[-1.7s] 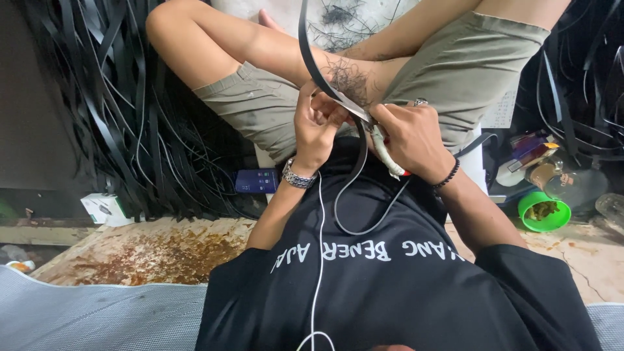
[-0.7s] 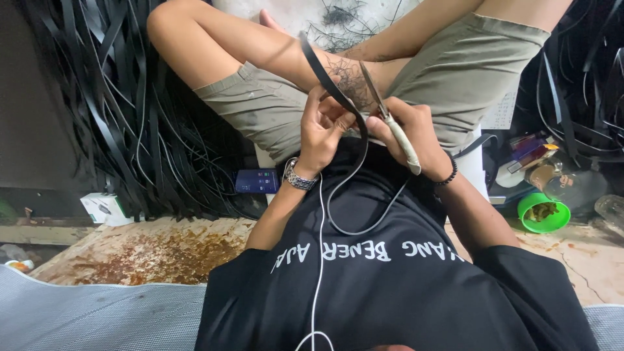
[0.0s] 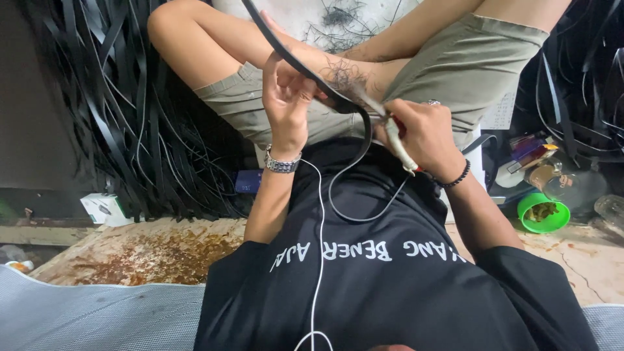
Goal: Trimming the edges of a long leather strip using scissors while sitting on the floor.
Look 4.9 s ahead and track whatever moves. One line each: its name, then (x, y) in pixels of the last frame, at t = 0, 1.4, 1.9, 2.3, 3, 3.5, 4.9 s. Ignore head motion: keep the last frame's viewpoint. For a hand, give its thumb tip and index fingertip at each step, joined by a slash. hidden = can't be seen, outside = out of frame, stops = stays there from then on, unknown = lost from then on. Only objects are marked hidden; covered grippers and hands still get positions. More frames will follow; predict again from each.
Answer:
long black leather strip: (364, 151) (363, 161) (363, 165) (367, 173) (373, 175) (368, 177) (352, 186)
left hand: (315, 82)/(287, 46) (334, 99)/(306, 69) (346, 107)/(322, 73) (351, 111)/(333, 78) (353, 109)/(342, 76) (313, 81)/(291, 51) (354, 109)/(339, 73)
right hand: (380, 124)/(390, 117) (372, 124)/(381, 122) (371, 124)/(376, 117) (382, 114)/(378, 112) (365, 125)/(375, 125) (369, 133)/(381, 119) (382, 115)/(382, 114)

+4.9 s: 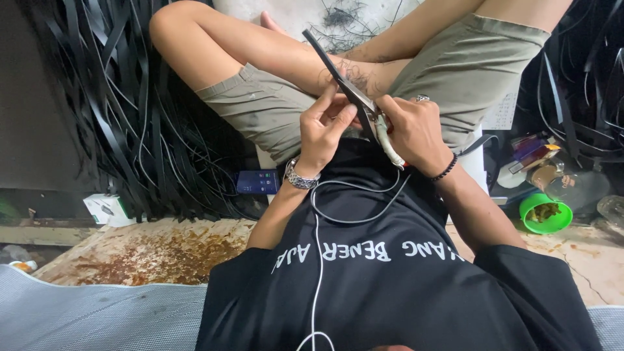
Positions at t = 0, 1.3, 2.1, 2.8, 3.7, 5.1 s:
red and white handled scissors: (380, 121) (391, 123) (375, 125) (375, 122) (384, 120) (416, 92)
long black leather strip: (353, 186) (346, 183) (339, 173) (336, 165) (336, 165) (345, 179)
left hand: (354, 109)/(339, 74) (313, 78)/(284, 43) (335, 96)/(311, 60) (344, 106)/(326, 69) (344, 103)/(327, 70) (288, 86)/(314, 84)
right hand: (383, 114)/(382, 114) (378, 130)/(382, 127) (365, 119)/(380, 124) (367, 121)/(379, 115) (371, 114)/(381, 108) (412, 105)/(428, 84)

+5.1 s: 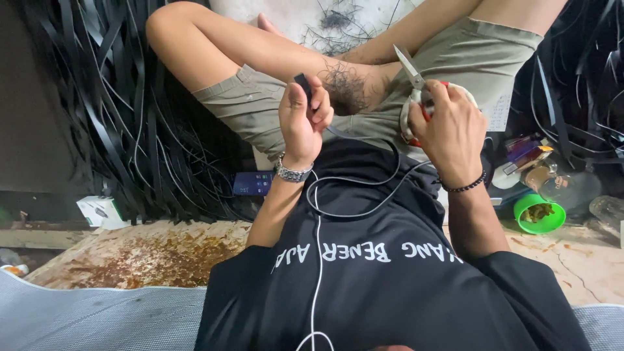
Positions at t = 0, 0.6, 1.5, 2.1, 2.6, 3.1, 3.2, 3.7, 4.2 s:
red and white handled scissors: (417, 93) (416, 94) (433, 95) (416, 93) (413, 99) (388, 137) (388, 137) stops
left hand: (291, 85)/(317, 83) (324, 109)/(350, 109) (363, 109)/(362, 97) (331, 95)/(343, 98) (340, 100)/(349, 98) (349, 108)/(355, 108) (350, 108)/(356, 111) (353, 111)/(354, 113) (351, 111)/(355, 117)
right hand: (413, 106)/(429, 85) (411, 108)/(425, 86) (373, 123)/(372, 106) (403, 102)/(415, 90) (412, 120)/(422, 84) (366, 148)/(383, 121) (366, 149)/(382, 122) (369, 149)/(383, 125) (371, 145)/(383, 127)

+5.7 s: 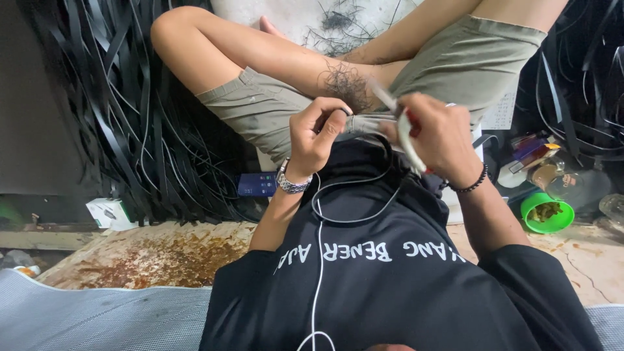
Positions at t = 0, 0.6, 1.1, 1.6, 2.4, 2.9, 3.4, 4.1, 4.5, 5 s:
red and white handled scissors: (404, 121) (332, 115) stops
long black leather strip: (341, 182) (324, 186) (295, 192) (295, 202) (291, 199) (207, 177) (166, 153) (115, 90) (99, 74) (85, 21)
left hand: (340, 109)/(351, 111) (317, 103)/(315, 87) (286, 107)/(287, 97) (273, 122)/(285, 119) (245, 130)/(256, 131) (182, 118)/(203, 129) (147, 117)/(166, 119) (125, 101)/(150, 105) (100, 102)/(127, 103) (112, 105)/(136, 107)
right hand: (384, 127)/(400, 108) (351, 120)/(353, 102) (289, 109)/(287, 102) (275, 107)/(272, 105) (241, 92)/(240, 96) (156, 46)/(168, 58) (105, 39)/(117, 55) outside outside outside

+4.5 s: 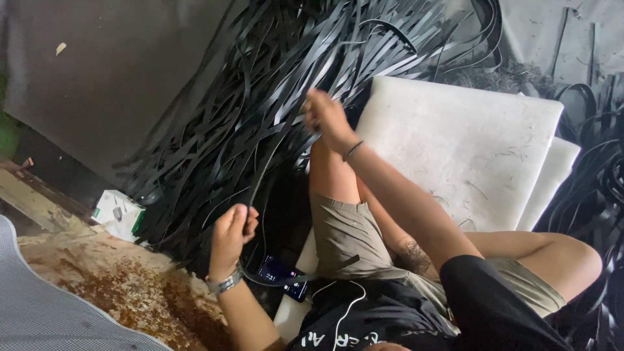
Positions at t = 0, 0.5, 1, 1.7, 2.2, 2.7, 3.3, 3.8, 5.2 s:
long black leather strip: (255, 187) (275, 153) (269, 127) (266, 124) (262, 111) hidden hidden hidden hidden
left hand: (241, 206)/(256, 216) (239, 205)/(250, 213) (221, 217)/(230, 222) (218, 221)/(226, 226) (216, 211)/(223, 218) (223, 187)/(224, 182) (465, 191)/(470, 192) (598, 247)/(598, 217) outside
right hand: (310, 89)/(304, 103) (331, 53)/(320, 57) (321, 18)/(315, 3) (323, 13)/outside (328, 6)/outside (334, 93)/(326, 88) (474, 193)/(470, 177) (593, 229)/(604, 219) outside

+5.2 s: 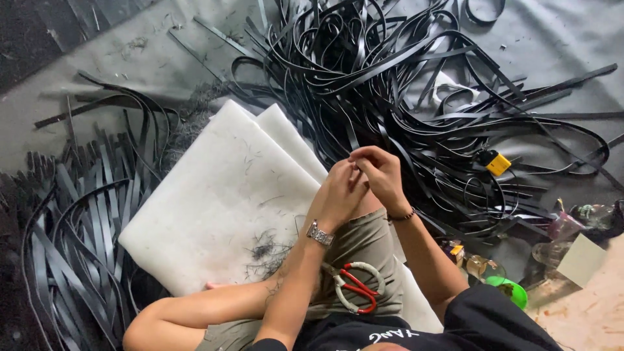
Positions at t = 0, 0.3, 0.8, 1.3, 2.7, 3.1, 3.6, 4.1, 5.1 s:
long black leather strip: (353, 141) (370, 181) (294, 204) (219, 222) (262, 219) (249, 241) (317, 224) (285, 258) outside
left hand: (367, 179)/(360, 162) (379, 213)/(384, 219) (305, 249)/(314, 252) (229, 240)/(236, 240) (298, 290)/(295, 272) (259, 274)/(273, 259) (325, 315)/(324, 318) (289, 269)/(302, 263) (265, 273)/(275, 262)
right hand: (359, 161)/(350, 155) (368, 161)/(364, 156) (288, 175)/(286, 169) (265, 258)/(257, 231) (274, 229)/(266, 217) (288, 278)/(279, 271) (307, 246)/(293, 246) (304, 336)/(322, 346) (309, 334)/(317, 332)

